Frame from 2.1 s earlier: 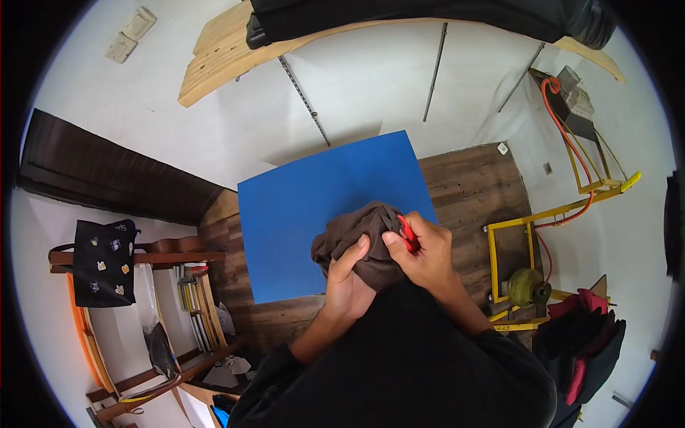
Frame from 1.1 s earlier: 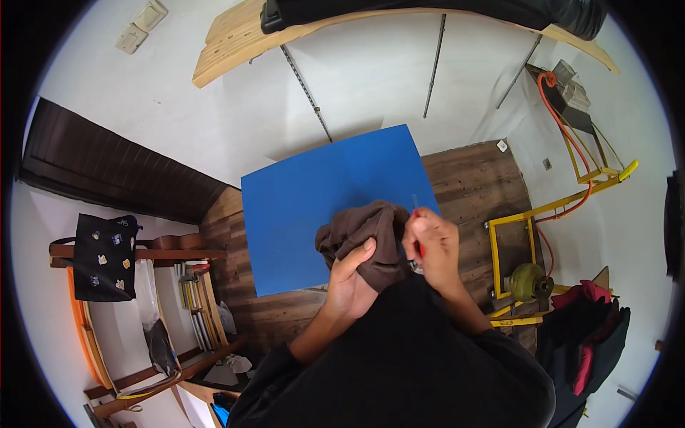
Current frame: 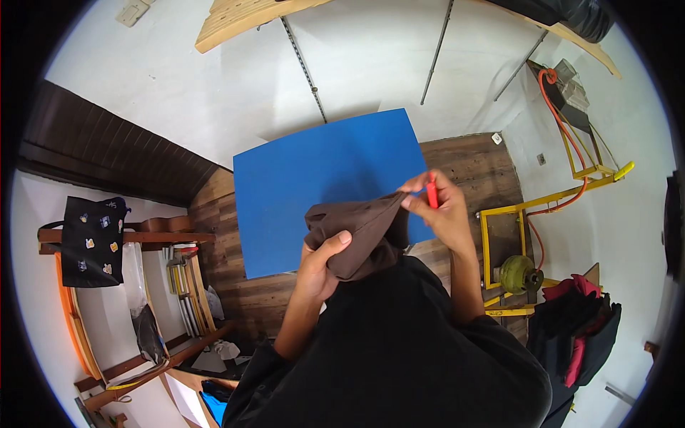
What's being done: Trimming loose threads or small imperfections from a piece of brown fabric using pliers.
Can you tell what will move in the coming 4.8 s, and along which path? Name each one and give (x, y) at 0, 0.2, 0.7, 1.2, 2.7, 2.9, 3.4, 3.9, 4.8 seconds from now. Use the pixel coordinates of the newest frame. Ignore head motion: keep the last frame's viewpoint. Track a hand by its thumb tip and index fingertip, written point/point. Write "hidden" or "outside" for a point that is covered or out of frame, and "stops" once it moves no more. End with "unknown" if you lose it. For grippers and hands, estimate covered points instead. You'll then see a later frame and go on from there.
brown fabric garment: (359, 231) (358, 227) (356, 223) (358, 223) (361, 217) (360, 217) (365, 227) (371, 232) (350, 209)
red-handled thread snips: (432, 193) (437, 181) (429, 176) (400, 239) (414, 212) (408, 223) (423, 194) (432, 187) (407, 206)
left hand: (343, 236)/(349, 210) (360, 244)/(366, 223) (347, 247)/(355, 217) (357, 244)/(367, 215) (375, 242)/(383, 213) (372, 244)/(380, 217) (361, 248)/(363, 217) (350, 232)/(379, 219) (374, 229)/(372, 202)
right hand: (405, 200)/(415, 192) (410, 189)/(419, 180) (401, 183)/(409, 177) (384, 248)/(404, 237) (399, 223)/(414, 217) (394, 229)/(411, 223) (404, 204)/(415, 209) (414, 191)/(407, 181) (393, 216)/(406, 206)

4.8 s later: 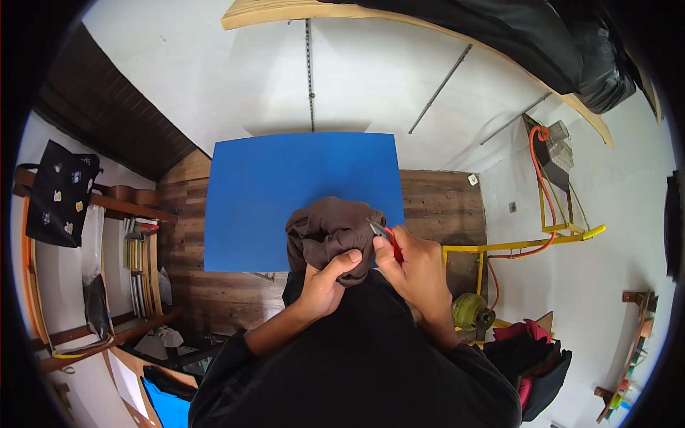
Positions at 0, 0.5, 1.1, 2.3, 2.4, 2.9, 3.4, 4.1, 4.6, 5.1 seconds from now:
brown fabric garment: (334, 230) (338, 250) (336, 256) (334, 248) (334, 248) (327, 230) (329, 208) (364, 222) (338, 216) (365, 219)
red-handled thread snips: (390, 239) (390, 251) (388, 255) (392, 245) (391, 244) (379, 234) (370, 218) (470, 199) (430, 205) (467, 209)
left hand: (354, 255)/(357, 228) (362, 284)/(368, 248) (360, 284)/(363, 255) (352, 281)/(359, 248) (351, 278)/(358, 246) (346, 250)/(350, 230) (346, 228)/(353, 205) (358, 263)/(358, 232) (298, 205)/(322, 208) (293, 191)/(349, 195)
right hand: (375, 245)/(389, 238) (382, 255)/(397, 255) (378, 259)/(396, 261) (380, 252)/(396, 255) (380, 249)/(397, 253) (367, 237)/(385, 239) (361, 224)/(372, 220) (445, 182)/(440, 186) (402, 198)/(401, 178) (444, 188)/(451, 183)

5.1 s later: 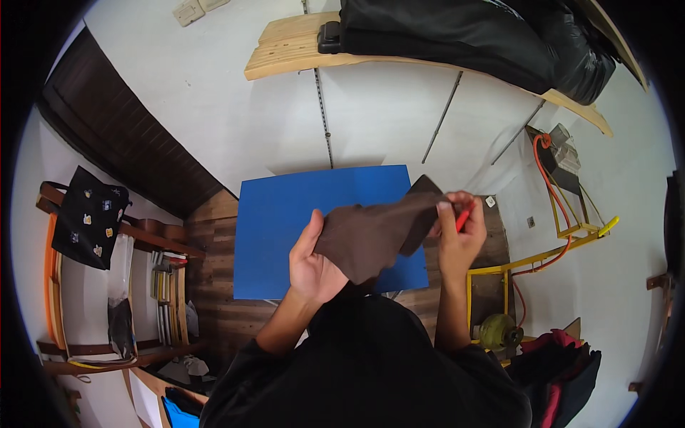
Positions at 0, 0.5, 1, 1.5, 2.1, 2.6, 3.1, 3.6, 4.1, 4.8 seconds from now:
brown fabric garment: (372, 233) (354, 227) (351, 234) (351, 234) (363, 240) (364, 247) (357, 248) stops
red-handled thread snips: (463, 216) (370, 262) (367, 260) (375, 253) (393, 246) (398, 244) (394, 243) (391, 247) stops
left hand: (310, 213)/(356, 212) (320, 250)/(358, 225) (327, 261)/(364, 236) (327, 261)/(363, 230) (331, 260)/(372, 228) (321, 251)/(362, 227) (321, 257)/(362, 232) (341, 245)/(356, 237) (334, 254)/(347, 242) (329, 268)/(343, 251)
right hand: (440, 201)/(446, 195) (358, 268)/(367, 253) (357, 262)/(369, 259) (359, 258)/(373, 253) (379, 247)/(391, 248) (381, 245)/(396, 247) (379, 244)/(393, 243) (379, 245)/(393, 247) (370, 252)/(385, 247) (374, 248)/(390, 247)

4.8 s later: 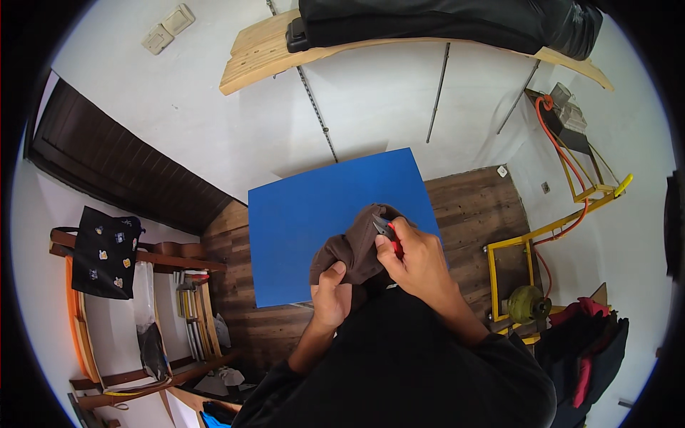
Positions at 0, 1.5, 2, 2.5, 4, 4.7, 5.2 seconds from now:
brown fabric garment: (356, 246) (355, 257) (358, 255) (352, 254) (358, 162) (377, 243) (348, 245)
red-handled thread snips: (392, 235) (398, 238) (407, 233) (388, 247) (513, 162) (482, 222) (427, 198)
left hand: (335, 267)/(347, 248) (323, 295)/(337, 293) (314, 281)/(329, 283) (317, 267)/(336, 262) (323, 122)/(327, 115) (345, 241)/(322, 250) (331, 210)/(347, 214)
right hand: (378, 240)/(395, 237) (384, 241)/(399, 243) (388, 241)/(404, 236) (371, 253)/(388, 243) (500, 146)/(504, 145) (460, 216)/(472, 214) (393, 198)/(398, 195)

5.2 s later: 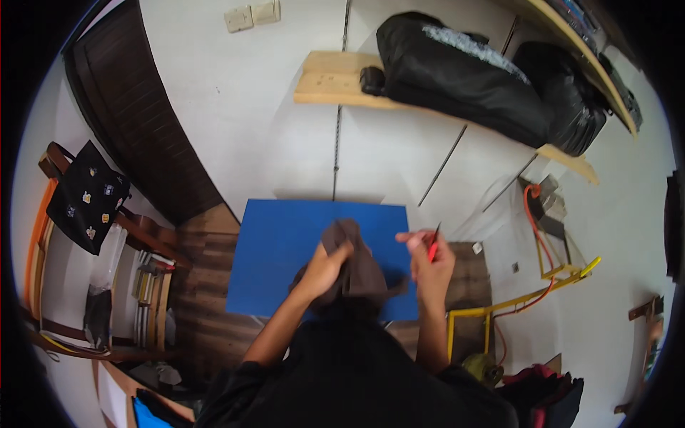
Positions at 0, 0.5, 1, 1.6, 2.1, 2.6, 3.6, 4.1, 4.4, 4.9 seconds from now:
brown fabric garment: (355, 273) (316, 245) (319, 263) (292, 262) (298, 264) (293, 263) (295, 260) (304, 263) (300, 259) (298, 252)
red-handled thread snips: (433, 247) (334, 275) (384, 257) (355, 243) (325, 243) (327, 258) (315, 276) (338, 247) (340, 237) (327, 254)
left hand: (350, 239)/(361, 247) (287, 204)/(326, 220) (303, 238)/(310, 236) (250, 243)/(254, 248) (297, 275)/(285, 273) (281, 247)/(278, 260) (286, 265)/(274, 274) (293, 269)/(289, 274) (278, 258)/(295, 254) (280, 253)/(295, 248)
right hand: (408, 241)/(411, 241) (312, 268)/(327, 252) (364, 245)/(369, 247) (331, 240)/(339, 235) (301, 248)/(306, 242) (312, 260)/(327, 248) (302, 280)/(317, 269) (318, 246)/(323, 247) (323, 236)/(329, 238) (315, 254)/(329, 258)

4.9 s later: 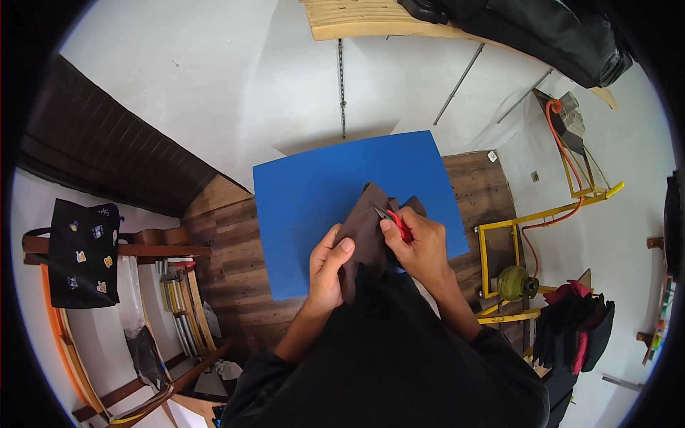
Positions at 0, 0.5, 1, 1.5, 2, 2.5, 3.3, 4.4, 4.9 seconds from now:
brown fabric garment: (366, 231) (366, 235) (381, 244) (356, 243) (358, 235) (348, 213) (360, 240) (353, 250) (359, 249)
red-handled thread snips: (395, 221) (388, 233) (424, 202) (390, 228) (383, 231) (367, 223) (422, 197) (382, 246) (383, 250)
left hand: (344, 240)/(359, 226) (351, 248)/(364, 228) (348, 257)/(362, 240) (324, 251)/(343, 233) (332, 249)/(349, 226) (324, 228)/(342, 207) (308, 250)/(337, 225) (313, 270)/(350, 233) (318, 270)/(352, 233)
right hand: (381, 225)/(397, 225) (375, 241)/(392, 238) (402, 207)/(403, 213) (376, 233)/(388, 227) (369, 238)/(388, 237) (355, 226)/(370, 222) (398, 200)/(405, 207) (369, 252)/(384, 248) (370, 256)/(391, 255)

